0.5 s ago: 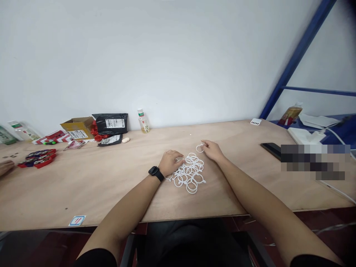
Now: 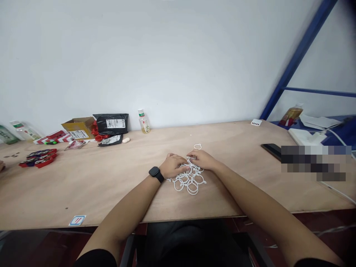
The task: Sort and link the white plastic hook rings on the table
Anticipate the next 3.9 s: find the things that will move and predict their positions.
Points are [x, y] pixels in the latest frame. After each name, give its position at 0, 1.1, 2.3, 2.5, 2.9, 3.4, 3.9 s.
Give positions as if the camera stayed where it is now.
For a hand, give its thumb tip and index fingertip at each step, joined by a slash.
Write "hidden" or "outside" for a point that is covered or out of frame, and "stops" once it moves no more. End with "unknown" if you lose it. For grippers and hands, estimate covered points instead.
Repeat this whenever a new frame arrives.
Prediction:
left hand: [190, 167]/[190, 165] [187, 159]/[186, 159] [187, 162]/[186, 162] [186, 162]/[186, 161] [186, 160]/[185, 161] [189, 162]/[187, 162] [183, 166]/[184, 166]
right hand: [192, 160]/[187, 157] [186, 159]/[186, 158] [198, 162]/[190, 160] [194, 166]/[187, 165] [187, 161]/[185, 159] [192, 158]/[186, 160] [197, 153]/[190, 151]

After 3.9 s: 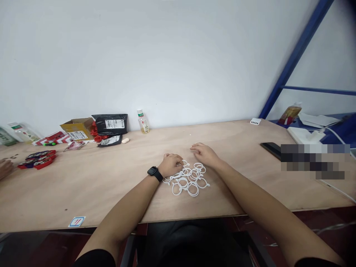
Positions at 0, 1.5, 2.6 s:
white plastic hook ring: [184, 162] [187, 154] [186, 158]
left hand: [183, 165]/[184, 166] [183, 158]/[184, 154] [185, 158]/[186, 157]
right hand: [197, 153]/[190, 150] [192, 153]/[186, 151] [189, 155]/[189, 156]

